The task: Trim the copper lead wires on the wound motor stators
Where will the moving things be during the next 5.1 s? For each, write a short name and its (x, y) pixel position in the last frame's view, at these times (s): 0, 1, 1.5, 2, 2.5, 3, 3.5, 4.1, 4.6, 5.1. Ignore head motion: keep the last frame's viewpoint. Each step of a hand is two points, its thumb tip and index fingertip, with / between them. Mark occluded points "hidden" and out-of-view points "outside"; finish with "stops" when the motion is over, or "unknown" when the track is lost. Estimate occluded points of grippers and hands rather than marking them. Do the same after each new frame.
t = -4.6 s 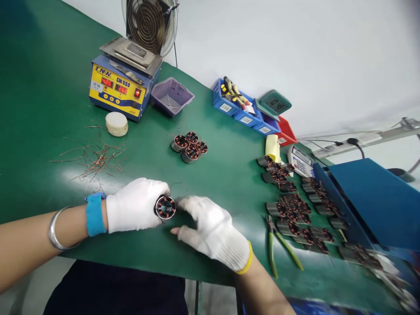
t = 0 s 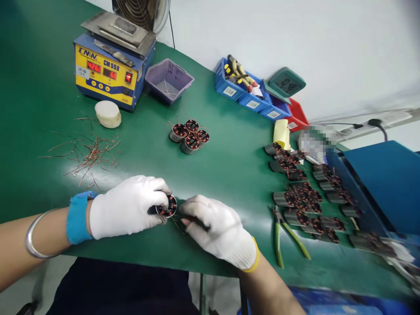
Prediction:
copper-wound motor stator: (166, 207) (172, 205) (169, 228) (174, 212) (168, 220) (162, 202) (164, 201) (161, 203) (157, 204) (159, 212)
left hand: (166, 214)/(166, 212) (173, 223)/(178, 203) (166, 211)/(168, 206) (173, 233)/(180, 209) (171, 247)/(172, 226) (164, 204)/(165, 194) (170, 212)/(161, 190) (149, 202)/(175, 188) (161, 212)/(154, 196) (161, 214)/(169, 204)
right hand: (187, 217)/(180, 209) (189, 217)/(192, 227) (191, 227)/(185, 233) (194, 221)/(192, 231) (191, 226)/(184, 229) (187, 203)/(195, 186) (195, 207)/(198, 209) (157, 239)/(170, 202) (193, 202)/(194, 211) (175, 215)/(176, 222)

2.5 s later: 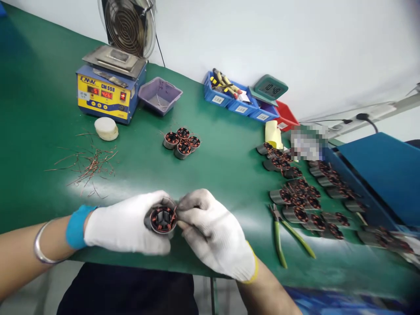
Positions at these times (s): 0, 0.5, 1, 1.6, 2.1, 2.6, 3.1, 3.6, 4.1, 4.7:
copper-wound motor stator: (162, 220) (158, 205) (160, 205) (156, 205) (154, 208) (156, 215) (155, 218) (155, 217) (158, 221) (160, 223)
left hand: (166, 245)/(166, 226) (160, 207)/(161, 197) (166, 215)/(157, 195) (146, 205)/(169, 191) (158, 215)/(151, 201) (157, 216)/(165, 207) (163, 225)/(160, 213) (166, 220)/(157, 215) (165, 226)/(157, 215) (166, 223)/(157, 220)
right hand: (183, 224)/(177, 226) (180, 204)/(186, 187) (187, 207)/(190, 208) (155, 241)/(166, 205) (188, 204)/(190, 213) (170, 216)/(171, 222) (194, 217)/(195, 223) (171, 225)/(172, 231) (194, 220)/(196, 237) (178, 240)/(179, 227)

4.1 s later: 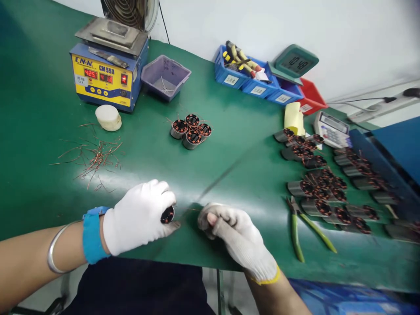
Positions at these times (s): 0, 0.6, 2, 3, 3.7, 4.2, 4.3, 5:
copper-wound motor stator: (167, 214) (169, 216) (170, 213) (172, 215) (180, 205) (171, 214) (169, 212) (153, 202)
left hand: (175, 219)/(165, 209) (175, 216)/(166, 213) (174, 210)/(171, 216) (173, 224)/(181, 209) (176, 228)/(184, 214) (176, 215)/(178, 204) (177, 216)/(175, 203) (163, 212)/(159, 196)
right hand: (205, 214)/(208, 231) (189, 235)/(189, 221) (179, 233)/(185, 241) (190, 216)/(193, 228) (192, 215)/(199, 225) (183, 214)/(191, 222) (190, 210)/(193, 212) (280, 220)/(289, 213)

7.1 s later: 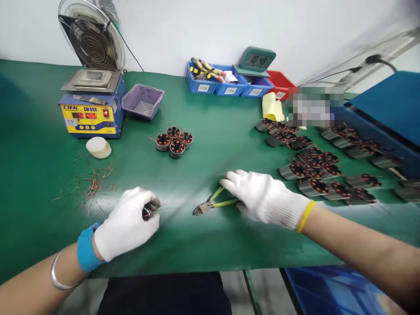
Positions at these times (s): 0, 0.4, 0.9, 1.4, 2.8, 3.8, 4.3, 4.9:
copper-wound motor stator: (150, 210) (150, 207) (152, 204) (155, 205) (265, 165) (277, 165) stops
green-handled cutting pliers: (217, 201) (208, 196) (211, 193) (181, 233) (181, 224) (263, 202) (260, 197) (259, 197)
copper-wound motor stator: (177, 149) (177, 149) (177, 149) (177, 149) (177, 149) (177, 149) (174, 161) (168, 204)
copper-wound motor stator: (163, 142) (163, 142) (163, 142) (163, 142) (163, 142) (163, 142) (169, 147) (171, 158)
left hand: (153, 211)/(156, 209) (154, 206)/(154, 212) (155, 203)/(156, 210) (157, 202)/(156, 210) (155, 187)/(152, 175) (166, 192)/(150, 165) (182, 166)/(176, 167) (167, 184)/(164, 190)
right hand: (243, 201)/(226, 187) (227, 205)/(232, 196) (222, 205)/(215, 183) (190, 267)/(171, 237) (236, 183)/(255, 160) (258, 219)/(257, 205) (258, 213)/(258, 200) (160, 223)/(168, 197)

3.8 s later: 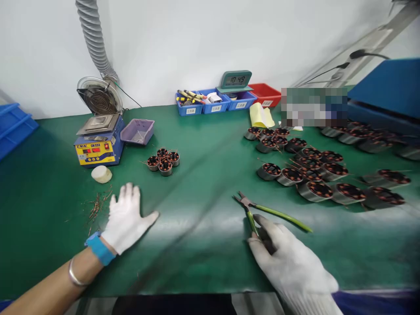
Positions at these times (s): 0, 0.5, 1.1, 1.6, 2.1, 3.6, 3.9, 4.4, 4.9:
green-handled cutting pliers: (257, 214) (252, 209) (247, 208) stops
copper-wound motor stator: (165, 167) (164, 179) (158, 220) (162, 224) (152, 226) (156, 228) (161, 226) (161, 225) (156, 231)
copper-wound motor stator: (153, 163) (158, 167) (161, 177) stops
left hand: (157, 209)/(143, 184) (168, 183)/(164, 184) (152, 200)/(151, 206) (137, 224)/(151, 205) (132, 228)/(143, 215) (161, 231)/(154, 229) (159, 227)/(154, 230) (163, 227)/(157, 226) (151, 234)/(147, 235)
right hand: (254, 233)/(253, 218) (252, 227)/(252, 213) (149, 239)/(159, 214) (153, 239)/(157, 215) (161, 238)/(154, 218) (162, 228)/(161, 231) (174, 224)/(172, 225) (174, 221)/(172, 222) (170, 239)/(171, 237)

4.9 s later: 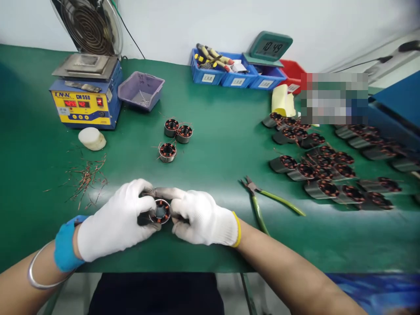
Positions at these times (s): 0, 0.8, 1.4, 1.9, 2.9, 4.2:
copper-wound motor stator: (159, 212) (158, 217) (153, 214) (157, 224) (150, 213) (155, 214)
left hand: (156, 216)/(150, 216) (158, 220)/(153, 220) (154, 222)/(166, 195) (156, 230)/(164, 217) (148, 220)/(152, 210) (158, 213)/(157, 217)
right hand: (176, 222)/(178, 220) (172, 220)/(174, 214) (168, 218)/(166, 210) (185, 230)/(184, 227) (186, 215)/(183, 195) (165, 209)/(167, 221)

